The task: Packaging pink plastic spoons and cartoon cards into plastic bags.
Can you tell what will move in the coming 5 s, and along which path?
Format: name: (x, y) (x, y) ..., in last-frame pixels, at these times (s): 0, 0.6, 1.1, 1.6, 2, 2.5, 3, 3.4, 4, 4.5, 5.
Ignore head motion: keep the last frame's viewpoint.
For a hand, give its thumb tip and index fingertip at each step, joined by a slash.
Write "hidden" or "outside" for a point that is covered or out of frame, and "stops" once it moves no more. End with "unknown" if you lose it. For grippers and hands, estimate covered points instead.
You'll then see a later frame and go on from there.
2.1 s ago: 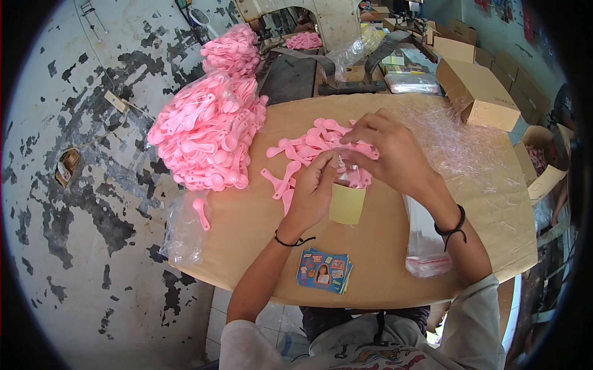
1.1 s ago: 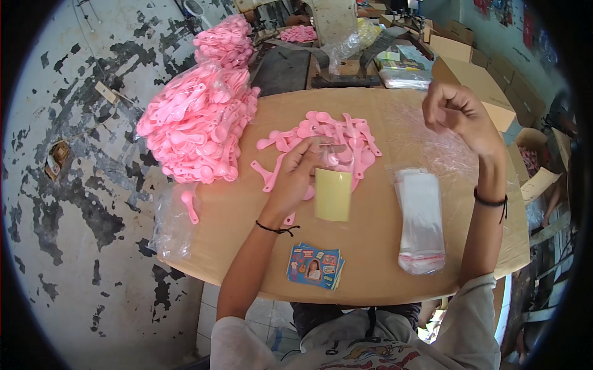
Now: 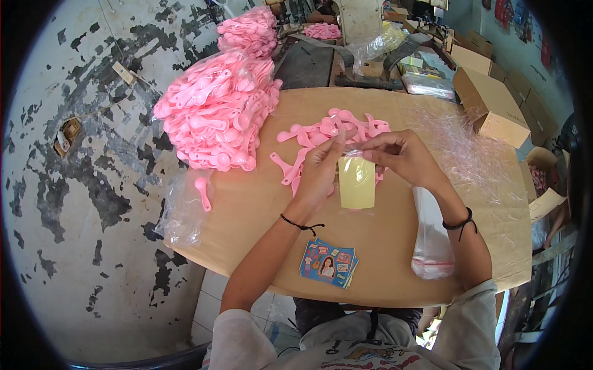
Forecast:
clear packet with yellow-backed card and spoon: (357, 179) (362, 182) (369, 175) hidden hidden hidden hidden hidden hidden hidden hidden
clear plastic bag: (433, 231) (433, 231) (433, 231) (433, 231) (433, 231) (439, 227) (357, 159) (312, 134) (292, 133) (291, 132) (309, 126)
blue cartoon card with yellow back: (327, 264) (327, 264) (327, 264) (327, 264) (327, 264) (327, 264) (327, 264) (327, 261) (370, 148) (362, 136) (352, 151)
left hand: (341, 135)/(353, 132) (344, 157)/(354, 155) (360, 173)/(349, 160) (380, 196)/(384, 184) (405, 245)/(423, 223) (406, 253)/(424, 229) (354, 139)/(371, 130) (337, 133)/(338, 126) (321, 126)/(327, 121) (322, 128)/(320, 121) (351, 141)/(351, 134)
right hand: (367, 156)/(361, 150) (389, 158)/(378, 156) (391, 143)/(384, 137) (480, 317)/(479, 313) (498, 283)/(495, 279) (451, 230)/(453, 228) (391, 173)/(392, 163) (341, 257)/(347, 239) (384, 150)/(383, 155) (380, 136)/(375, 141) (371, 153)/(366, 149)

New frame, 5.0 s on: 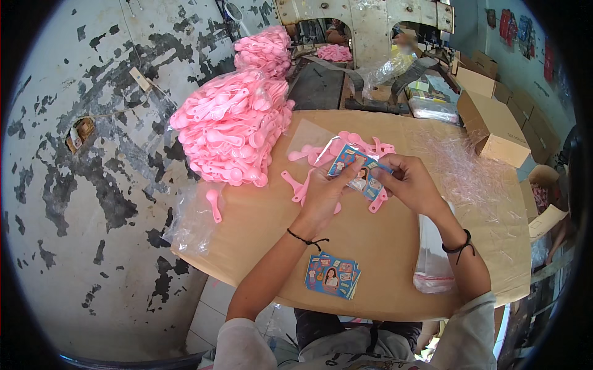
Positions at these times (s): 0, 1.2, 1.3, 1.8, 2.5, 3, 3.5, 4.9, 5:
clear plastic bag: (320, 148) (282, 145) (287, 146) (312, 161) (323, 167) (352, 169) (385, 190) (357, 225) (358, 222)
blue cartoon card with yellow back: (359, 172) (263, 150) (268, 152) (299, 163) (301, 168) (342, 170) hidden (354, 235) (356, 232)
pink plastic spoon: hidden (322, 216) (326, 213) (407, 149) (356, 161) (361, 170) hidden (368, 210) (370, 208)
left hand: (357, 163)/(358, 156) (297, 144)/(294, 125) (301, 149)/(299, 127) (328, 154)/(325, 132) (340, 161)/(332, 138) (345, 168)/(355, 148) (397, 214)/(395, 178) (364, 190)/(371, 183) (366, 191)/(373, 183)
right hand: (376, 175)/(371, 170) (333, 211)/(320, 210) (335, 209)/(325, 206) (408, 149)/(414, 146) (390, 155)/(390, 150) (390, 163)/(390, 161) (395, 178)/(396, 179) (375, 183)/(375, 176) (380, 176)/(381, 170)

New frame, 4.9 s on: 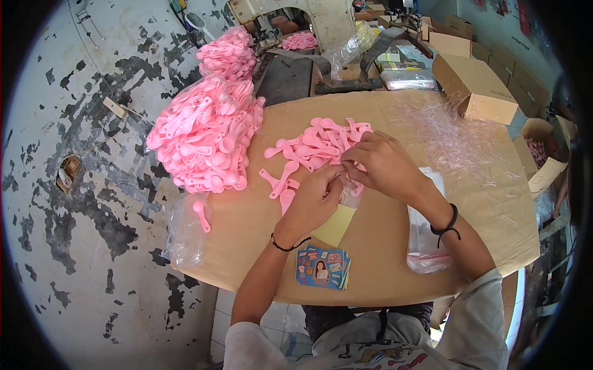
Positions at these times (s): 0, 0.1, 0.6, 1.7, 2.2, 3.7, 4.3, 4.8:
clear plastic bag: (341, 213) (343, 209) (345, 182) (351, 175) (344, 189) hidden hidden hidden
blue cartoon card with yellow back: (335, 225) (336, 222) (346, 196) (353, 188) (345, 193) hidden hidden hidden
pink plastic spoon: (348, 196) (351, 193) (345, 170) hidden hidden hidden hidden hidden
left hand: (340, 176)/(348, 168) (342, 177)/(349, 167) (328, 160)/(334, 152) (326, 155)/(335, 148) (322, 164)/(331, 161) (397, 237)/(410, 213) (414, 253)/(427, 226) (413, 255)/(424, 233)
right hand: (350, 168)/(349, 160) (355, 159)/(356, 152) (446, 113)/(439, 110) (352, 152)/(345, 147) (368, 161)/(356, 163) (500, 302)/(497, 304) (446, 220)/(452, 223) (469, 191)/(465, 191)

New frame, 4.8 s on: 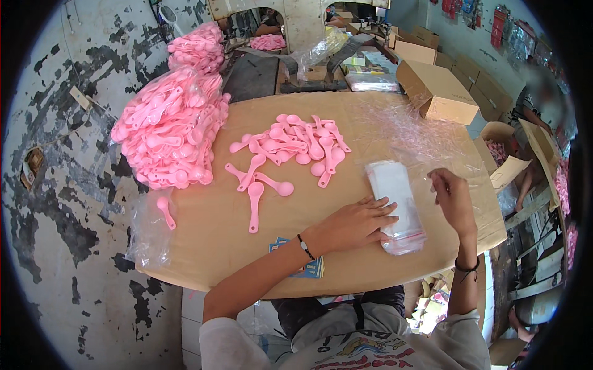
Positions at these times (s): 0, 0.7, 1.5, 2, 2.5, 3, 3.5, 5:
clear plastic bag: (398, 203) (263, 136) (243, 140) (244, 142) (244, 138) (253, 125) (275, 141) (274, 122)
blue cartoon card with yellow back: (298, 259) (298, 259) (326, 130) (314, 132) (315, 129) (312, 146) (306, 145) (265, 120)
left hand: (384, 239)/(392, 218) (272, 124)/(283, 118) (279, 129)/(276, 127) (280, 131)/(278, 130) (279, 131)/(274, 129) (294, 138)/(290, 134) (291, 133)/(288, 112) (240, 116)/(242, 102)
right hand: (432, 178)/(429, 178) (306, 233)/(309, 217) (333, 138)/(330, 135) (321, 136)/(318, 134) (322, 132)/(320, 133) (319, 150)/(316, 151) (307, 149)/(301, 149) (290, 113)/(294, 117)

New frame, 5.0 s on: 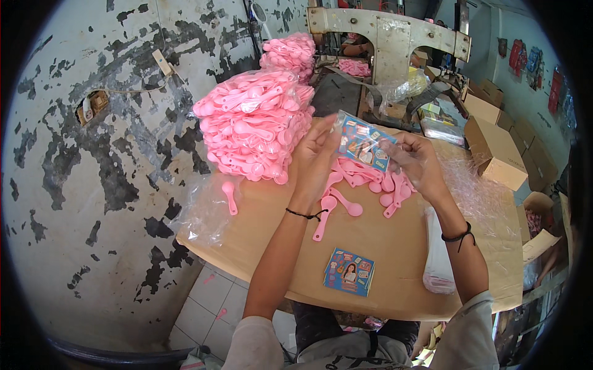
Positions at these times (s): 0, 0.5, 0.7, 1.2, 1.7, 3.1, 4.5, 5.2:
clear plastic bag: (371, 148) (326, 141) (311, 133) (325, 145) (349, 152) (394, 200) (373, 194) (383, 189)
blue cartoon card with yellow back: (364, 143) (306, 140) (286, 133) (306, 143) (326, 148) (392, 216) (368, 209) (379, 206)
pink plastic spoon: (347, 203) (347, 203) (347, 203) (354, 207) (415, 157) (397, 192) (376, 184) (388, 184)
left hand: (345, 133)/(347, 121) (334, 137)/(325, 117) (308, 128)/(300, 111) (323, 140)/(318, 122) (338, 145)/(334, 129) (390, 178)/(397, 177) (373, 174)/(377, 174) (382, 172)/(386, 173)
right hand: (386, 144)/(388, 149) (381, 127)/(369, 137) (364, 140)/(360, 154) (348, 202)/(356, 197) (418, 155)/(414, 154) (408, 165)/(405, 159) (467, 164)/(459, 145) (404, 366)/(396, 362)

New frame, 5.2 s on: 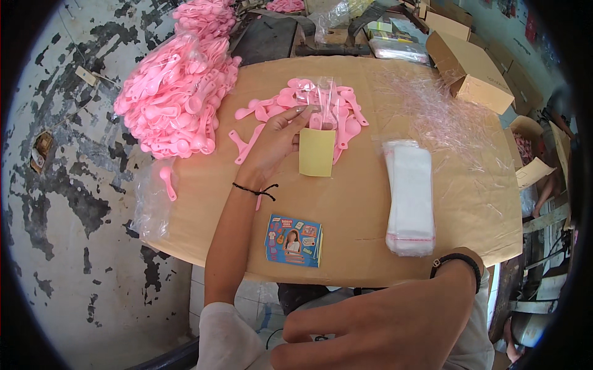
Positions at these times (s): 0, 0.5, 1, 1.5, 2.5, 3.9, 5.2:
clear plastic bag: (318, 131) (308, 118) (308, 119) (316, 131) (370, 155) hidden hidden
blue cartoon card with yellow back: (317, 153) (314, 140) (306, 142) (319, 143) (371, 163) hidden hidden
pink plastic spoon: (320, 124) (308, 108) (307, 111) (311, 108) hidden hidden hidden
clear plastic bag: (410, 197) (410, 197) (410, 197) (410, 197) (410, 197) (413, 196) (230, 99)
blue cartoon card with yellow back: (294, 240) (294, 240) (294, 240) (294, 240) (294, 240) (294, 240) (325, 93)
left hand: (308, 111)/(319, 111) (297, 99)/(314, 96) (293, 97)/(308, 94) (296, 101)/(308, 94) (325, 125)/(323, 100) (388, 230)/(405, 209) (272, 89)/(277, 86)
right hand: outside (323, 166)/(318, 133) (313, 108)/(309, 104) (326, 102)/(314, 97) (383, 133)/(381, 131) (444, 196)/(443, 196) (341, 102)/(342, 104)

